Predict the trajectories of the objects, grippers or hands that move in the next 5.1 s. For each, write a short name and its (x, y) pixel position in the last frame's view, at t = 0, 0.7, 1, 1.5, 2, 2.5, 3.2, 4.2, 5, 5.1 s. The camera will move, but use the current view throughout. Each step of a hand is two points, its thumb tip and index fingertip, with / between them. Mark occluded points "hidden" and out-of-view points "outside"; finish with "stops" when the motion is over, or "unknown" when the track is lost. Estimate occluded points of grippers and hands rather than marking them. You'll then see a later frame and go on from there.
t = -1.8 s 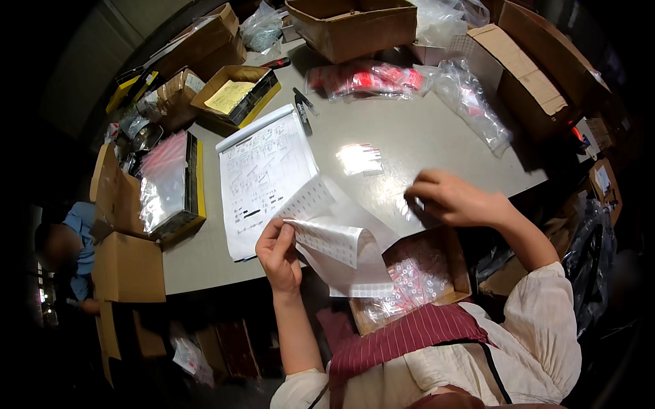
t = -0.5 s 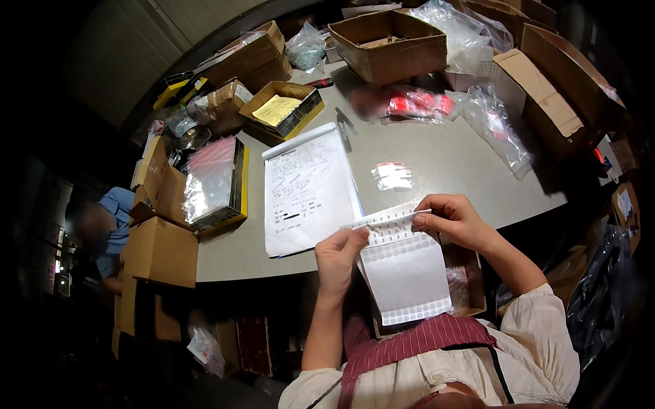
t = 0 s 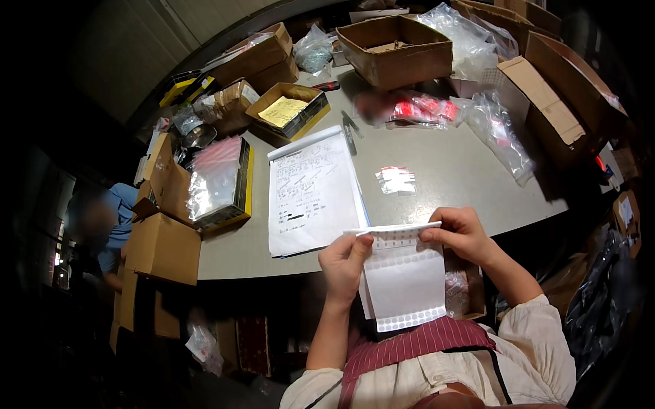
white sticker sheet: (403, 272) (400, 254) (404, 264) (398, 255) (399, 260) (401, 266) (405, 274) (402, 272) (402, 267) (401, 267)
left hand: (369, 240)/(369, 245) (376, 239)/(375, 242) (371, 236)/(371, 240) (377, 235)/(375, 231) (389, 241)/(382, 244) (392, 251)/(388, 248) (389, 259)/(390, 250) (388, 249)/(388, 242) (392, 237)/(391, 234) (390, 237)/(389, 234)
right hand: (426, 238)/(429, 237) (421, 245)/(425, 220) (426, 237)/(430, 233) (428, 223)/(432, 217) (410, 241)/(416, 226) (420, 230)/(418, 219) (423, 245)/(418, 230) (417, 238)/(416, 234) (406, 218)/(393, 177) (415, 220)/(402, 178)

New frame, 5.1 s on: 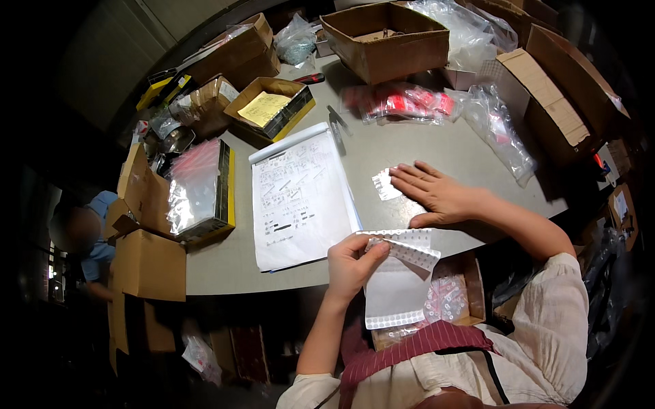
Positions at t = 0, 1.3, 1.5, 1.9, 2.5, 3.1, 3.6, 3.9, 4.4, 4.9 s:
white sticker sheet: (398, 276) (404, 267) (404, 268) (402, 267) (404, 272) (407, 268) (405, 267) (405, 268) (402, 264) (401, 261)
left hand: (386, 245)/(385, 241) (384, 241)/(381, 238) (385, 241)/(383, 237) (390, 239)/(386, 235) (389, 237)/(376, 245) (383, 238)/(379, 238) (389, 235)/(374, 247) (388, 237)/(376, 245) (372, 248)/(372, 241) (369, 237)/(370, 232)
right hand: (412, 224)/(395, 178) (442, 187)/(444, 178) (433, 179)/(435, 168) (419, 176)/(419, 167) (429, 242)/(422, 230) (453, 184)/(455, 180) (434, 179)/(432, 168) (427, 182)/(426, 169) (448, 243)/(430, 229) (405, 212)/(384, 183)

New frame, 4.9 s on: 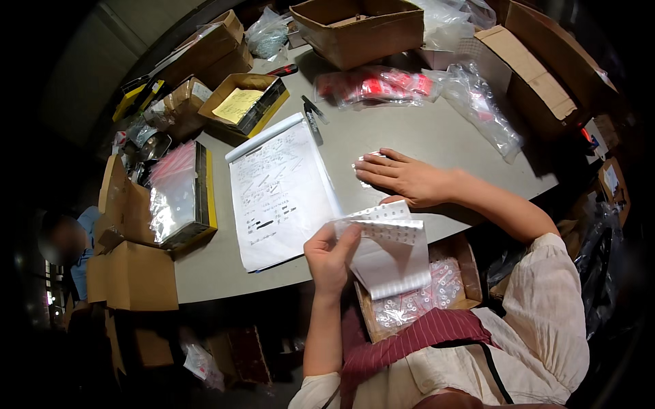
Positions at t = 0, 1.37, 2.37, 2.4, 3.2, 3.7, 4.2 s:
batch of small clear zip bags: (369, 169) (358, 175) stops
left hand: (354, 228)/(355, 223) (373, 227)/(368, 222) (375, 229)/(372, 222) (375, 229)/(372, 223) (375, 228)/(369, 222) (376, 228)/(370, 222) (378, 230)/(374, 225)
right hand: (390, 199)/(364, 171) (415, 163)/(418, 156) (393, 216)/(387, 204) (391, 218)/(387, 206) (398, 169)/(399, 160) (388, 166)/(388, 156) (387, 196)/(382, 183)

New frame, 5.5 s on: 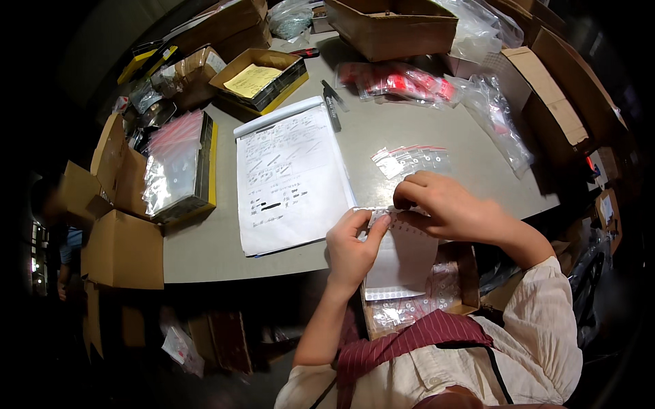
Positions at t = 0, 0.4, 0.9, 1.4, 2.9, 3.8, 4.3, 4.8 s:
left hand: (385, 219)/(375, 220) (382, 218)/(369, 226) (382, 218)/(366, 231) (381, 218)/(377, 218) (377, 217)/(378, 221) (379, 216)/(378, 216) stops
right hand: (412, 216)/(408, 203) (418, 228)/(408, 218) (449, 160)/(452, 152) (434, 159)/(434, 147) (425, 157)/(425, 154) (412, 157)/(412, 148) (417, 150)/(417, 139) (398, 214)/(389, 202)

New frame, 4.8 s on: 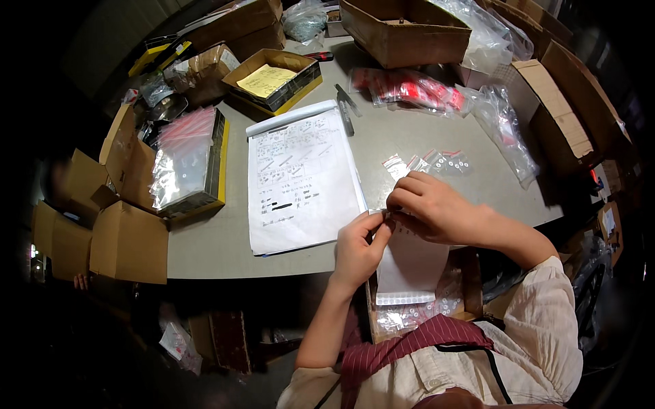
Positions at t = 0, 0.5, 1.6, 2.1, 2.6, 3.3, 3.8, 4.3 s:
white sticker sheet: (409, 261) (409, 255) (331, 272) (406, 235) (424, 217) (403, 206) (394, 190) (378, 180)
batch of small clear zip bags: (422, 165) (422, 165) (447, 241) hidden hidden hidden hidden hidden
large clear plastic bag: (505, 133) (505, 133) (505, 133) (505, 133) (505, 133) (505, 133) (505, 133) (498, 115)
left hand: (388, 224)/(390, 220) (392, 222)/(390, 220) (307, 233)/(323, 212) (366, 202)/(371, 200) (400, 184)/(413, 174) (380, 157)/(382, 156) (365, 148)/(369, 148) (347, 138)/(351, 136)
right hand: (408, 219)/(399, 207) (409, 169)/(409, 162) (439, 288)/(409, 244) (468, 182)/(454, 190) (470, 171)/(469, 164) (476, 162)/(476, 150) (450, 135)/(453, 110) (505, 137)/(507, 126)

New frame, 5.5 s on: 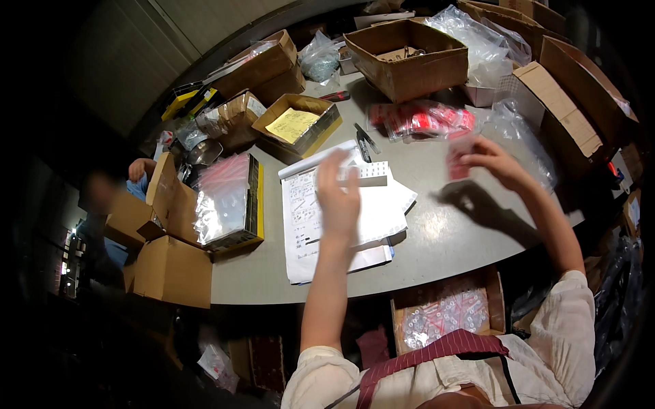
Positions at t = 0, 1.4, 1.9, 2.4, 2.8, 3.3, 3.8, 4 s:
stack of small red-striped zip bags: (460, 158) (430, 172) (423, 207) (434, 204) (437, 217) (425, 173) (422, 186) (421, 189)
left hand: (358, 172)/(350, 154) (423, 198)/(414, 175) (410, 183)/(409, 184) (406, 180)/(402, 184) (429, 191)/(431, 207) (411, 188)/(415, 196) (414, 192)/(414, 200) (418, 196)/(417, 199)
right hand: (466, 161)/(455, 148) (433, 180)/(429, 159) (430, 188)/(433, 183) (439, 197)/(448, 195) (434, 202)/(442, 202) (444, 158)/(452, 162) (437, 180)/(432, 178) (426, 197)/(431, 188)

